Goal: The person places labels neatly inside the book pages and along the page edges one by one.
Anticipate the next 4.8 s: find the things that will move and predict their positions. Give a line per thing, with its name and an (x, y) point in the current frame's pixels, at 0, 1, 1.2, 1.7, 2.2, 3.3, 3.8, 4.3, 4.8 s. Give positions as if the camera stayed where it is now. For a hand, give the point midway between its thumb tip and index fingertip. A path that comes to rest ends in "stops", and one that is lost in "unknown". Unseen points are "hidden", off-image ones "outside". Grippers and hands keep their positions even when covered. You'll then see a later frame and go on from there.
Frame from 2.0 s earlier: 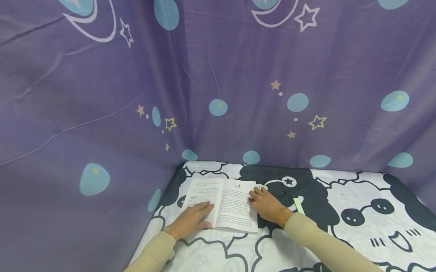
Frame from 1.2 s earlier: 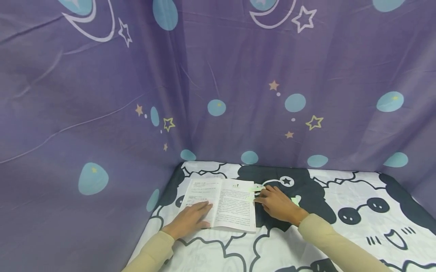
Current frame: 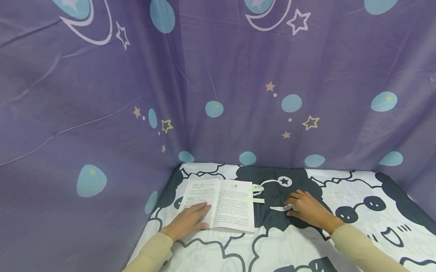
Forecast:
right hand: (281, 210) (293, 214) (292, 214) (293, 210) (291, 207) (287, 202) (288, 199) stops

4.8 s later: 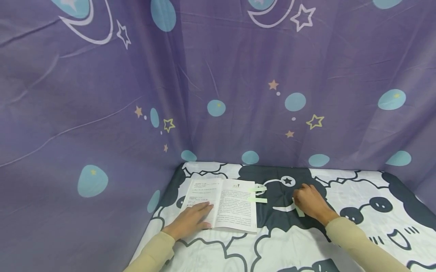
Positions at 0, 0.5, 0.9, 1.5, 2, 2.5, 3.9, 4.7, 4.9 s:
pale green sticky label: hidden hidden hidden hidden hidden hidden (297, 197) (283, 199) (280, 199)
right hand: (291, 199) (292, 199) (293, 199) (292, 198) (292, 197) (292, 197) (291, 196) (279, 200) (275, 200)

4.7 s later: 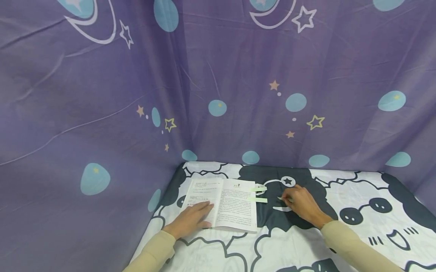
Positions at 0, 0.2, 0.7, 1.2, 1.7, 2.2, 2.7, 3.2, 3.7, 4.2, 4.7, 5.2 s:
pale green sticky label: (283, 199) (280, 199) (272, 201) (264, 203) (256, 206) (254, 208) (253, 209) (251, 210) (251, 210) (251, 210) (258, 211) (258, 211)
right hand: (279, 200) (275, 200) (268, 201) (259, 203) (250, 206) (247, 209) (246, 210) (246, 215) (246, 215) (246, 213) (259, 207) (280, 208)

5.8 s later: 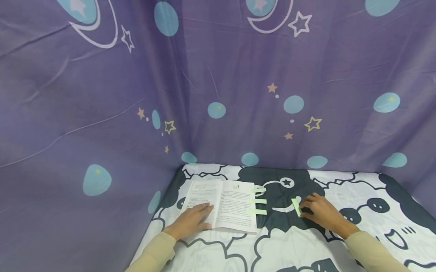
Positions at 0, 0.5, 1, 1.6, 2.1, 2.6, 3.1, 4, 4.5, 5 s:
right hand: (295, 213) (296, 214) (295, 214) (294, 214) (294, 212) (291, 208) (288, 202) (290, 199) stops

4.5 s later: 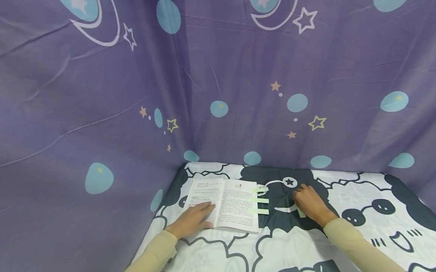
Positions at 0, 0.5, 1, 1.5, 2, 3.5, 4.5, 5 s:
pale green sticky label: hidden hidden hidden (298, 199) (297, 199) (279, 206) (263, 212) (255, 216)
right hand: (292, 200) (293, 198) (293, 196) (293, 198) (291, 199) (274, 207) (258, 212) (250, 216)

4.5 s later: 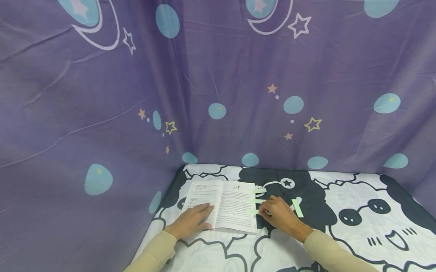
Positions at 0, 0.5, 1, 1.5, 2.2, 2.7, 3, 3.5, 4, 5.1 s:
pale green sticky label: (254, 212) (254, 212) (254, 212) (254, 212) hidden hidden hidden (254, 211) (244, 208) (185, 192)
pale green sticky label: (261, 212) (253, 217) (250, 221) (250, 222) (249, 221) (249, 222) (249, 221) (250, 221) (240, 218) (178, 203)
right hand: (256, 213) (249, 216) (245, 220) (246, 221) (244, 225) (246, 224) (249, 221) (270, 208) (288, 210) (293, 214)

